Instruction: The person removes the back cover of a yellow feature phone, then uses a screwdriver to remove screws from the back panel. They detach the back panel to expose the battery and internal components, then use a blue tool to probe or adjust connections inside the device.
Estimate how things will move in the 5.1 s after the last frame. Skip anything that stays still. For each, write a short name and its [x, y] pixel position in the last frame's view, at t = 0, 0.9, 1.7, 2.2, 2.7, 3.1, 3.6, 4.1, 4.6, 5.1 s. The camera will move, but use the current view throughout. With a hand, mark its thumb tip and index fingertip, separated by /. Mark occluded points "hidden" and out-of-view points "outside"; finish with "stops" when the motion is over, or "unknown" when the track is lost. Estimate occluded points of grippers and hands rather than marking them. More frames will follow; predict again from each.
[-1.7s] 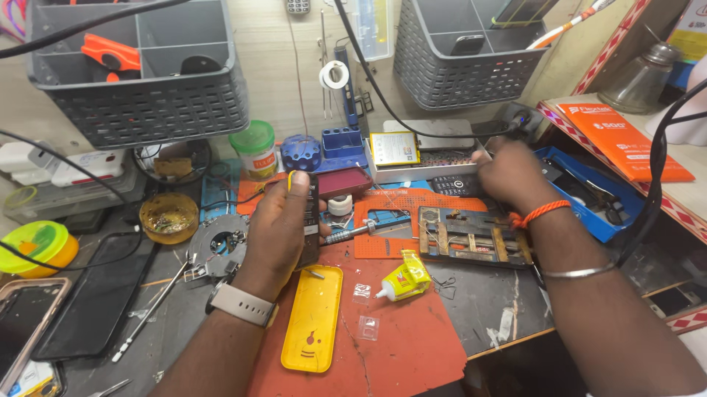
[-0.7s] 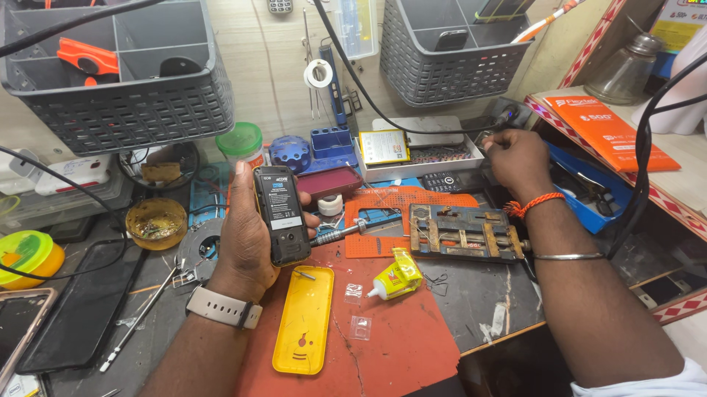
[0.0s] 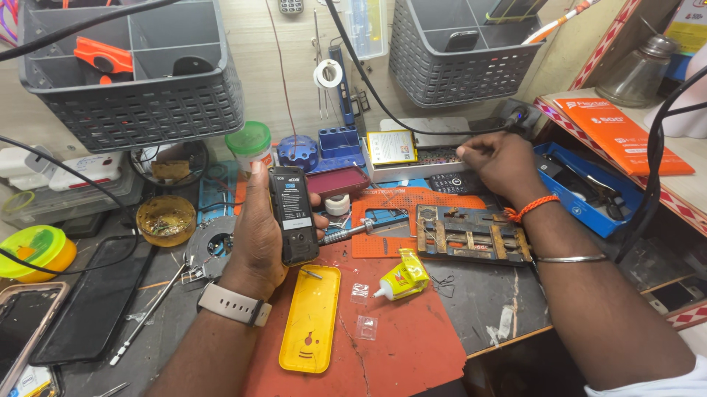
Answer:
tiny metal piece: hidden hidden [374, 184] [303, 204] [301, 203] [294, 206] [293, 207] [295, 208] [300, 204] [305, 201]
left hand: [251, 166]/[299, 180] [257, 168]/[302, 183] [254, 169]/[305, 181] [265, 172]/[305, 182] [270, 174]/[307, 183] [270, 174]/[308, 187] [272, 172]/[309, 188] [275, 174]/[311, 184] stops
right hand: [461, 152]/[467, 148] [457, 135]/[464, 138] [385, 180]/[378, 172] [317, 204]/[307, 194] [310, 209]/[312, 199] [305, 213]/[314, 206] [302, 215]/[312, 207] [303, 218]/[310, 208] [306, 215]/[309, 205] [310, 209]/[314, 200]

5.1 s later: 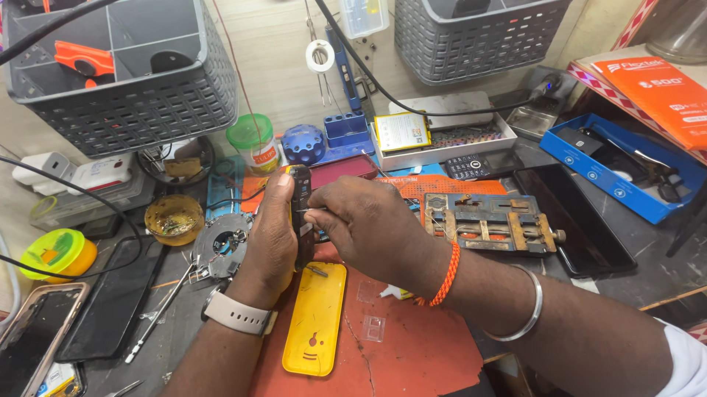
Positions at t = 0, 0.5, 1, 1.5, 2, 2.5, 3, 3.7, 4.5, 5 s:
black and yellow feature phone: [302, 215] [307, 207] [306, 207] [287, 203] [293, 202] [291, 200] [290, 209] [290, 209] [295, 209] [300, 206]
tiny metal piece: [304, 211] hidden hidden hidden hidden hidden hidden [314, 195] hidden hidden
left hand: [280, 179]/[312, 174] [293, 179]/[314, 171] [289, 177]/[312, 171] [278, 177]/[295, 184] [284, 178]/[299, 184] [283, 176]/[300, 181] [250, 170]/[296, 170] [248, 172]/[303, 157] [256, 174]/[303, 162] [270, 175]/[314, 194]
right hand: [310, 219]/[314, 209] [313, 222]/[328, 215] [318, 216]/[329, 212] [457, 133]/[464, 127] [440, 145]/[442, 139] [440, 134]/[443, 134] [382, 142]/[388, 143] [327, 193]/[329, 185] [315, 195]/[337, 197] [317, 201]/[328, 199]

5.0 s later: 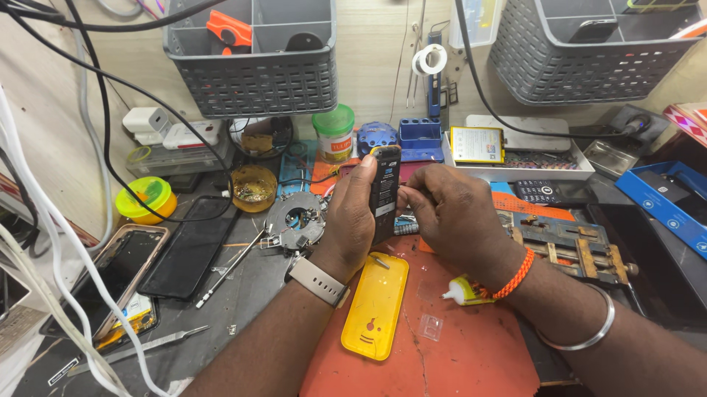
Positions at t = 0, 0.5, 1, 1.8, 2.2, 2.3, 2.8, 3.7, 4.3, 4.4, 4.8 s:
black and yellow feature phone: [384, 194] [378, 192] [378, 189] [377, 190] [362, 189] [370, 189] [375, 195] stops
left hand: [364, 160]/[398, 185] [346, 153]/[392, 162] [341, 146]/[397, 144] [339, 151]/[387, 143] [332, 149]/[376, 142] [337, 150]/[384, 150] [342, 153]/[392, 158] [346, 156]/[393, 160] stops
right hand: [403, 192]/[414, 192] [420, 185]/[419, 178] [422, 185]/[428, 178] [421, 190]/[425, 181] [445, 170]/[450, 166] [480, 158]/[476, 150] [555, 154]/[553, 155] [541, 155]/[542, 151] [532, 161]/[534, 158] stops

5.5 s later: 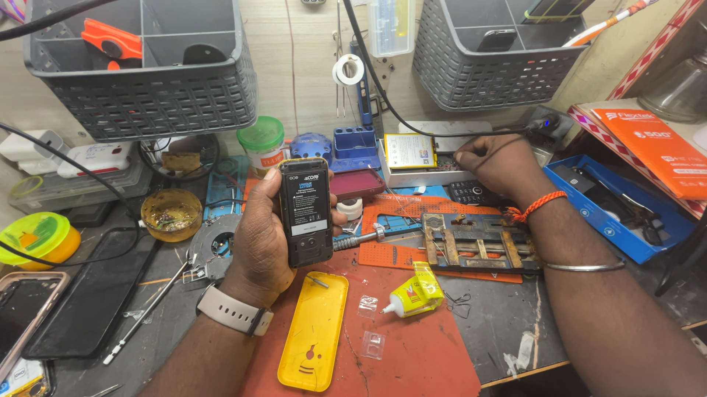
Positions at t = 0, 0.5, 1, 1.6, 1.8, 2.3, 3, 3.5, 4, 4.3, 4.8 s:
right hand: [459, 157]/[462, 155] [450, 158]/[458, 155] [447, 153]/[458, 146] [371, 158]/[378, 160] [353, 163]/[349, 159] [351, 197]/[344, 190] [345, 197]/[350, 190] [341, 197]/[349, 193] [335, 195]/[345, 193] [334, 198]/[337, 191] [392, 148]/[395, 144]

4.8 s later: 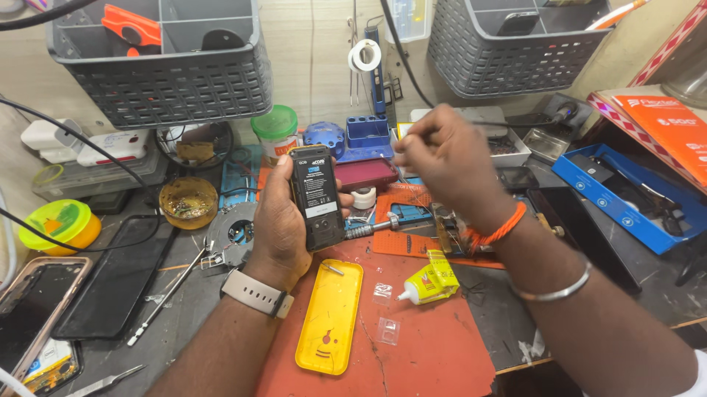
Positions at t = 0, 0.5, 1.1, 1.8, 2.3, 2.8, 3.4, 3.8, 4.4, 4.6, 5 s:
tiny metal piece: hidden hidden hidden hidden hidden hidden hidden [390, 158] [370, 180] [362, 189] [343, 209]
left hand: [280, 158]/[326, 162] [292, 159]/[334, 173] [293, 159]/[337, 174] [291, 158]/[334, 174] [289, 160]/[331, 171] [288, 159]/[329, 169] [282, 158]/[333, 156] [282, 154]/[337, 152] [282, 159]/[329, 161] [280, 163]/[329, 163] [264, 154]/[312, 150]
right hand: [407, 143]/[409, 139] [473, 136]/[481, 127] [468, 144]/[461, 141] [455, 144]/[460, 145] [452, 136]/[458, 138] [450, 145]/[457, 146] [453, 116]/[468, 123] [403, 147]/[406, 144] [390, 148]/[394, 141] [383, 164]/[388, 157] [361, 216]/[357, 205]

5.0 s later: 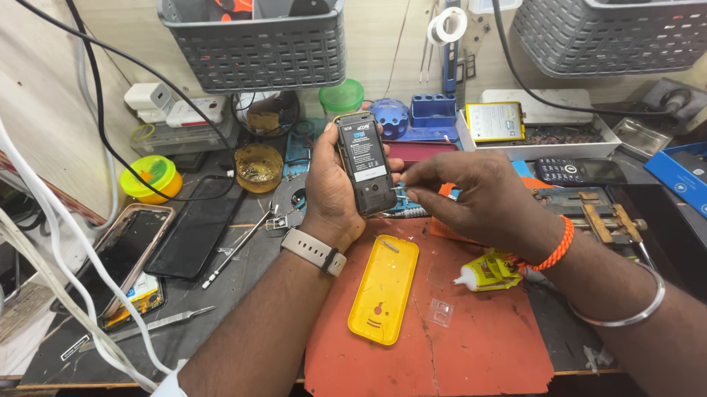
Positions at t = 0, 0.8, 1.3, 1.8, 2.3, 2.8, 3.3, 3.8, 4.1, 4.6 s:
left hand: [327, 124]/[373, 126] [326, 122]/[370, 119] [326, 123]/[366, 121] [327, 121]/[369, 119] [329, 119]/[371, 116] [339, 117]/[375, 107] [342, 119]/[378, 112] [341, 118]/[378, 109] stops
right hand: [415, 196]/[413, 184] [403, 204]/[402, 192] [397, 208]/[412, 202] [419, 197]/[420, 193] [541, 114]/[545, 113] [539, 127]/[545, 121] [536, 128]/[544, 122] [571, 120]/[565, 116] [570, 127]/[552, 119] [578, 128]/[561, 119]

